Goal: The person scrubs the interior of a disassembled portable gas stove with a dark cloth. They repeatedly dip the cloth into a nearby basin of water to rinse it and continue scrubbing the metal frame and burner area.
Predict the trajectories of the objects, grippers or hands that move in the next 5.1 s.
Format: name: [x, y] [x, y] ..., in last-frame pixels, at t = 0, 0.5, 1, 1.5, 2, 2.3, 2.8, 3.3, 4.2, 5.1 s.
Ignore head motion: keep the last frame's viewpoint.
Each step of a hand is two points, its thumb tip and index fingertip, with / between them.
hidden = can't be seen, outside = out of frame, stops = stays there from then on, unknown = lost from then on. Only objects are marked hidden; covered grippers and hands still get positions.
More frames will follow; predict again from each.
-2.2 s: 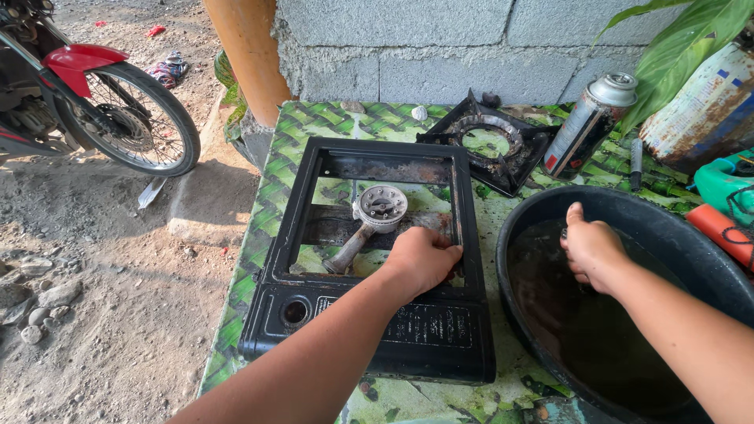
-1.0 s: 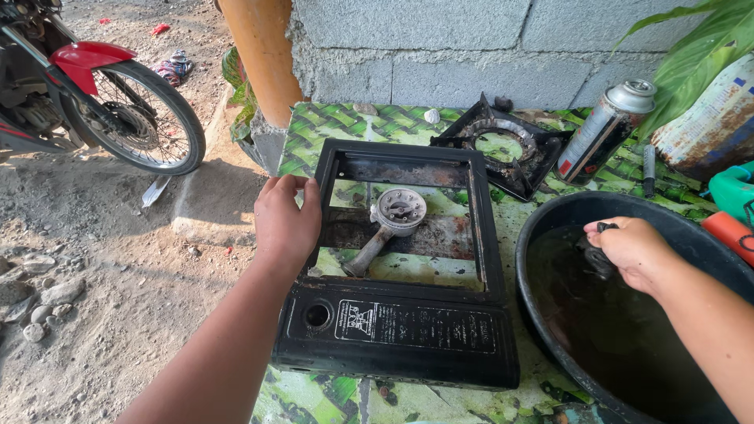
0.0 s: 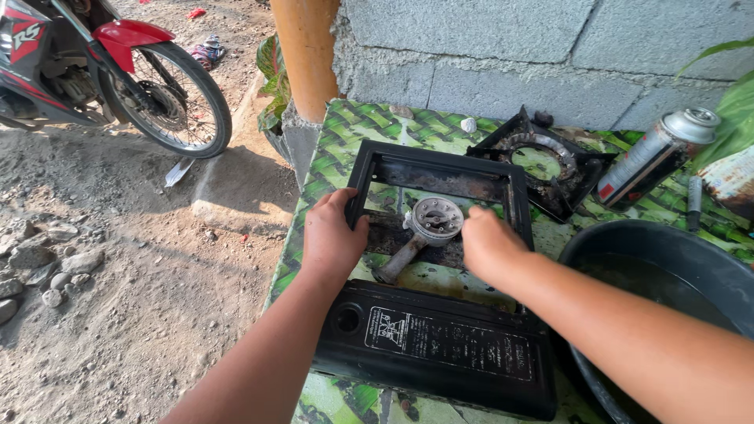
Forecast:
dark cleaning cloth: [531, 242] [463, 257] [455, 264] [455, 260] [472, 248] [485, 282] [484, 264] [473, 241] [483, 234] [469, 228]
right hand: [475, 248]/[471, 240] [478, 258]/[470, 252] [473, 276]/[460, 272] [468, 263]/[463, 268] [473, 240]/[469, 234] [473, 270]/[466, 259] [487, 243]/[477, 241] [470, 251]/[465, 242] [494, 227]/[484, 231] [455, 226]/[448, 217]

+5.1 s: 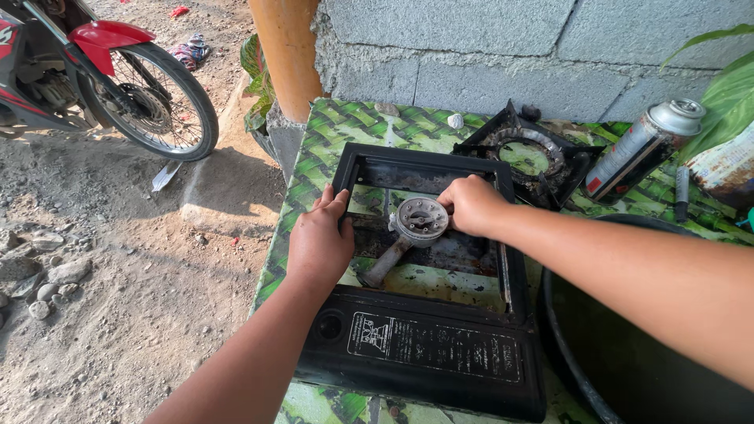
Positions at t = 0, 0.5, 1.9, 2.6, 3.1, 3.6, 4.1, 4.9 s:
dark cleaning cloth: [456, 226] [481, 245] [459, 285] [446, 278] [436, 273] [459, 281] [450, 244] [450, 250]
right hand: [442, 224]/[435, 215] [483, 230]/[478, 228] [483, 267]/[479, 278] [477, 266]/[475, 271] [459, 258]/[454, 264] [476, 263]/[470, 265] [472, 238]/[461, 228] [459, 255]/[448, 241]

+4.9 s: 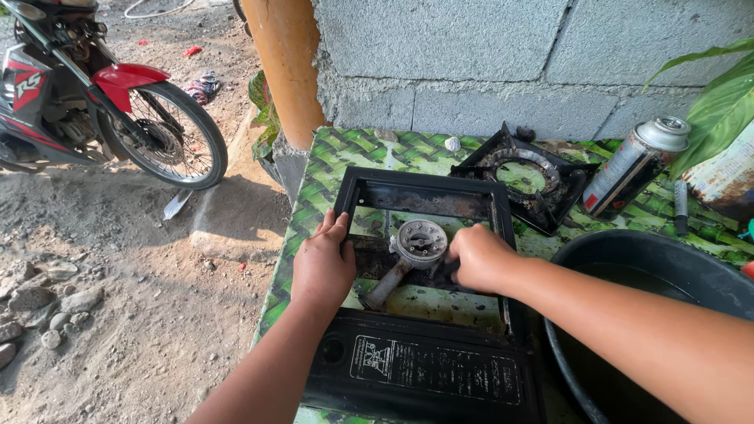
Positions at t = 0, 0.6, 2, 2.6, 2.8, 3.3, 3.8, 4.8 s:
dark cleaning cloth: [451, 271] [465, 294] [441, 285] [430, 289] [438, 288] [450, 267] [434, 282] [474, 262]
left hand: [344, 246]/[345, 217] [346, 246]/[346, 216] [345, 248]/[345, 217] [344, 248]/[345, 217] [345, 248]/[345, 218] [344, 248]/[345, 218] [345, 248]/[346, 216] [430, 276]/[391, 182]
right hand: [461, 276]/[450, 263] [480, 290]/[460, 286] [434, 283]/[458, 281] [421, 284]/[443, 283] [431, 284]/[454, 278] [453, 273]/[452, 260] [433, 290]/[438, 275] [476, 256]/[468, 245]

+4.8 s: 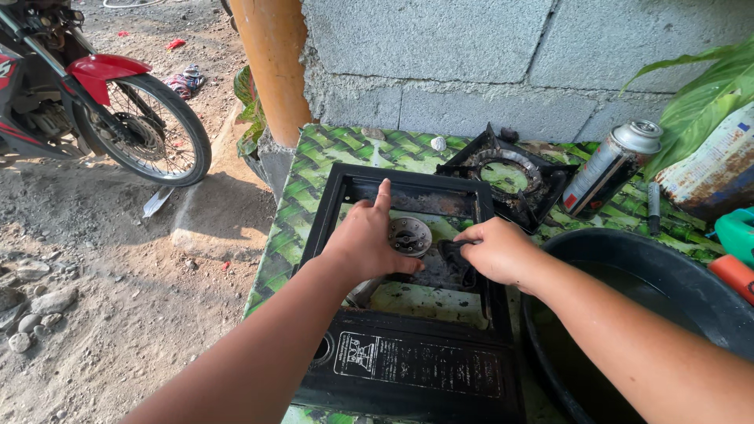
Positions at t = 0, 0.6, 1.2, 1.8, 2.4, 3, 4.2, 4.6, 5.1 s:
black portable gas stove body: [404, 289] [407, 289] [409, 287] [404, 274] [370, 267] [365, 278] [395, 291] stops
dark cleaning cloth: [459, 259] [457, 262] [485, 212] [488, 215] [503, 234] [452, 276] [429, 241] [429, 245] [436, 245]
left hand: [417, 273]/[379, 180] [423, 269]/[393, 219] [349, 250]/[303, 232] [342, 241]/[322, 222] [333, 204]/[343, 184] [315, 219]/[301, 194] [364, 208]/[342, 191] stops
right hand: [462, 253]/[455, 243] [459, 260]/[455, 248] [500, 198]/[501, 214] [473, 230]/[494, 217] [498, 222]/[507, 220] [441, 291]/[439, 286] [422, 255]/[425, 240] [423, 256]/[430, 243] [424, 254]/[441, 248]

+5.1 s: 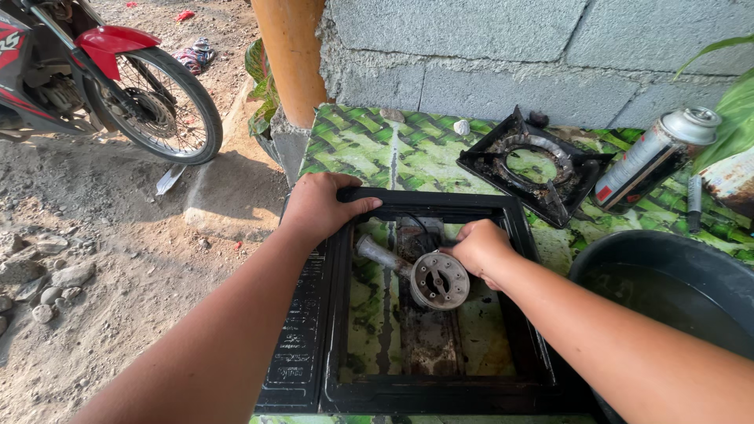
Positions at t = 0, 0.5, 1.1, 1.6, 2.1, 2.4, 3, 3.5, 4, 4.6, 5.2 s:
dark cleaning cloth: [454, 245] [459, 245] [469, 268] [477, 288] [453, 238] [458, 243] [444, 236] [452, 249] [461, 261] [440, 232] [441, 231]
left hand: [379, 207]/[355, 187] [380, 208]/[354, 187] [380, 209]/[355, 188] [379, 209]/[353, 188] [380, 209]/[352, 189] [380, 208]/[354, 188] [362, 245]/[352, 207] [361, 243]/[351, 207] [362, 243]/[353, 208] stops
right hand: [440, 255]/[458, 248] [449, 253]/[450, 245] [451, 272]/[448, 263] [452, 276]/[458, 277] [434, 245]/[455, 240] [437, 247]/[455, 238] [435, 242]/[438, 227] [441, 264]/[442, 247] [451, 278]/[455, 262] [441, 229]/[457, 232] [441, 228]/[466, 227]

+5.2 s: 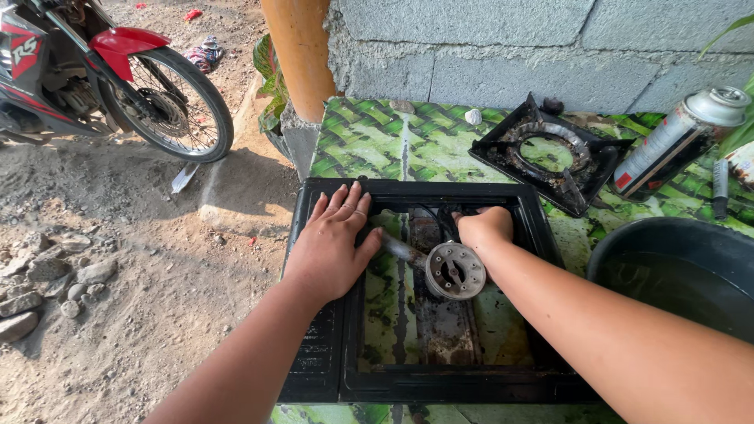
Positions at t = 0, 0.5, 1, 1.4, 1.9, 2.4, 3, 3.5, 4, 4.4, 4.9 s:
dark cleaning cloth: [454, 220] [463, 263] [474, 312] [485, 246] [464, 233] [485, 274] [480, 259] [482, 280] [452, 221] [459, 236] [453, 223]
right hand: [453, 217]/[478, 216] [465, 257]/[471, 263] [466, 286]/[467, 282] [494, 253]/[480, 243] [460, 251]/[448, 224] [464, 259]/[457, 247] [464, 249]/[462, 242] [480, 268]/[462, 259] [455, 230]/[453, 211] [460, 244]/[462, 233] [451, 230]/[465, 245]

